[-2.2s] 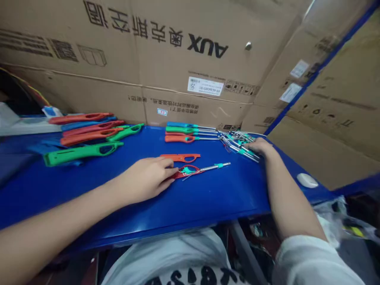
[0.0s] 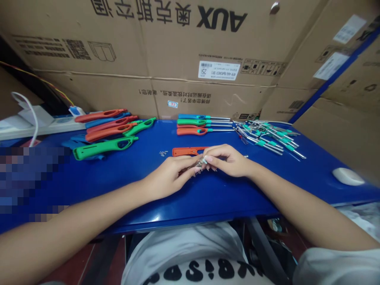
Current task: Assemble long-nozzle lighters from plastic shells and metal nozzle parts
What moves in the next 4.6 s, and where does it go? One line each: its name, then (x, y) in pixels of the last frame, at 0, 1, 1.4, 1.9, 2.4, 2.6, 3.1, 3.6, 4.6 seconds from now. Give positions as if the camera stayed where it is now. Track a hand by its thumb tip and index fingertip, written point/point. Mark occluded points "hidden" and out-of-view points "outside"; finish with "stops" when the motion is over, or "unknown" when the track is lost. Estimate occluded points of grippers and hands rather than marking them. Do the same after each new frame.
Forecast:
small clear gas tank with valve: (201, 162) (194, 157) (195, 158) stops
left hand: (199, 169)/(208, 164) (196, 160)/(197, 157) (196, 161)/(199, 158) (197, 161)/(199, 158) (196, 161)/(199, 157) (196, 161)/(199, 157) (196, 163)/(199, 158) (197, 163)/(200, 162) (199, 165)/(201, 161)
right hand: (205, 160)/(207, 171) (201, 159)/(201, 159) (202, 156)/(200, 159) (202, 157)/(201, 159) (202, 157)/(201, 158) (202, 157)/(202, 158) (201, 157)/(202, 159) stops

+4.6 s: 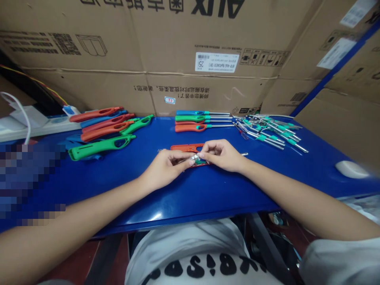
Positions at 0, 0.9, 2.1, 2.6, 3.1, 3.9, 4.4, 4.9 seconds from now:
left hand: (198, 162)/(200, 158) (198, 160)/(198, 154) (199, 161)/(199, 156) (190, 163)/(186, 163) (190, 162)/(191, 162) (191, 163)/(190, 161) (194, 168)/(203, 162) (191, 167)/(203, 163)
right hand: (195, 157)/(203, 158) (200, 159)/(199, 151) (199, 154)/(202, 155) (202, 146)/(199, 141) (199, 152)/(196, 146) (204, 148)/(205, 147) (211, 159)/(209, 159) (211, 158)/(207, 157)

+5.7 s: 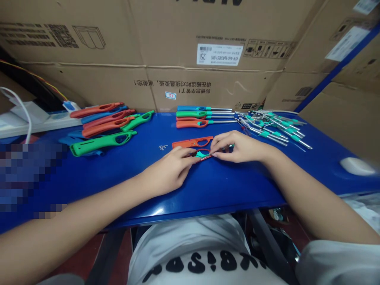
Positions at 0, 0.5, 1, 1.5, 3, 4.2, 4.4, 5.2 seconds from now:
red lighter body with metal nozzle: (201, 156) (200, 157) (200, 157) (201, 157) (204, 157) (203, 148) stops
red plastic shell cover half: (192, 142) (192, 142) (192, 142) (191, 144) (193, 157) (192, 147) stops
left hand: (191, 165)/(203, 160) (191, 169)/(204, 162) (192, 170)/(204, 163) (191, 168)/(206, 162) (186, 163)/(192, 159) (187, 146)/(187, 149) (185, 139)/(184, 152) (190, 154)/(192, 149)
right hand: (216, 156)/(211, 159) (215, 157)/(208, 159) (213, 159)/(206, 160) (211, 148)/(207, 150) (209, 161)/(201, 153) (207, 151)/(202, 143) (208, 154)/(201, 144) (208, 150)/(199, 139)

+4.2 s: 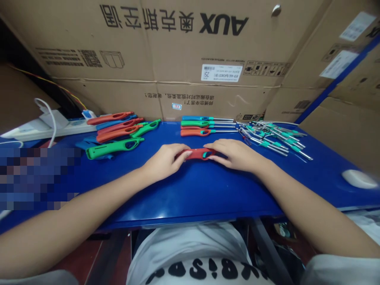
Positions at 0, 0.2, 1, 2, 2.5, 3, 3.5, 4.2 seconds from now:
red lighter body with metal nozzle: (205, 155) (205, 156) (204, 155) (200, 150) (201, 156) (198, 159) (201, 161) (209, 163)
red plastic shell cover half: (196, 154) (195, 155) (196, 154) (192, 151) (194, 156) (191, 160) (192, 163) (199, 164)
left hand: (191, 153)/(191, 156) (189, 147)/(187, 158) (193, 160)/(195, 156) (192, 156)/(193, 154) (195, 162)/(197, 157) (196, 161)/(193, 170) (197, 167)/(201, 158) (191, 171)/(196, 158)
right hand: (210, 158)/(205, 150) (210, 161)/(203, 151) (210, 158)/(202, 147) (221, 147)/(220, 146) (212, 158)/(208, 154) (212, 159)/(209, 159) (210, 161)/(211, 161) (245, 140)/(250, 138)

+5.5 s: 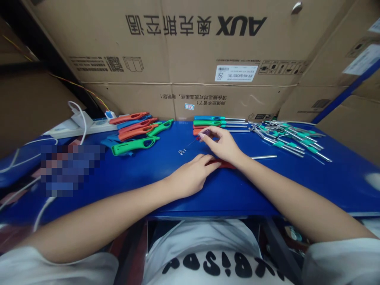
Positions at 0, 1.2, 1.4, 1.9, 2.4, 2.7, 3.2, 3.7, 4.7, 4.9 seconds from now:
small red-handled screwdriver: (198, 138) (225, 123) (224, 126) (221, 131) (221, 134) (219, 138) (217, 139) (215, 142) (214, 145) (212, 145)
left hand: (207, 172)/(224, 165) (210, 157)/(213, 153) (209, 149)/(205, 139) (208, 149)/(206, 149) (209, 154)/(208, 155) (210, 160)/(211, 161) (213, 162)/(210, 160) (211, 171)/(215, 159) (211, 171)/(210, 164) (211, 171)/(210, 165)
right hand: (199, 134)/(198, 136) (235, 105)/(232, 116) (233, 106)/(232, 118) (226, 113)/(227, 122) (222, 121)/(223, 125) (213, 133)/(214, 122) (216, 135)/(208, 119) (213, 140)/(205, 127) (208, 140)/(204, 132) (210, 138)/(202, 129)

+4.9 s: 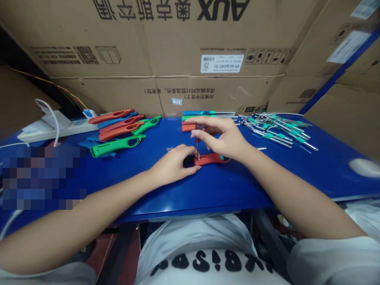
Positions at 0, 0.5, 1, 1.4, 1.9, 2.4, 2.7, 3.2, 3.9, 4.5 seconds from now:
red lighter body with metal nozzle: (218, 159) (218, 159) (217, 159) (218, 159) (218, 160) (217, 160) (218, 160) (217, 160) (218, 159) (207, 160)
right hand: (194, 132)/(186, 123) (192, 136)/(190, 130) (197, 132)/(182, 123) (196, 132)/(184, 124) (190, 139)/(186, 128) (195, 133)/(183, 126) (192, 140)/(188, 133) (193, 139)/(186, 133) (196, 135)/(182, 134) (193, 139)/(185, 137)

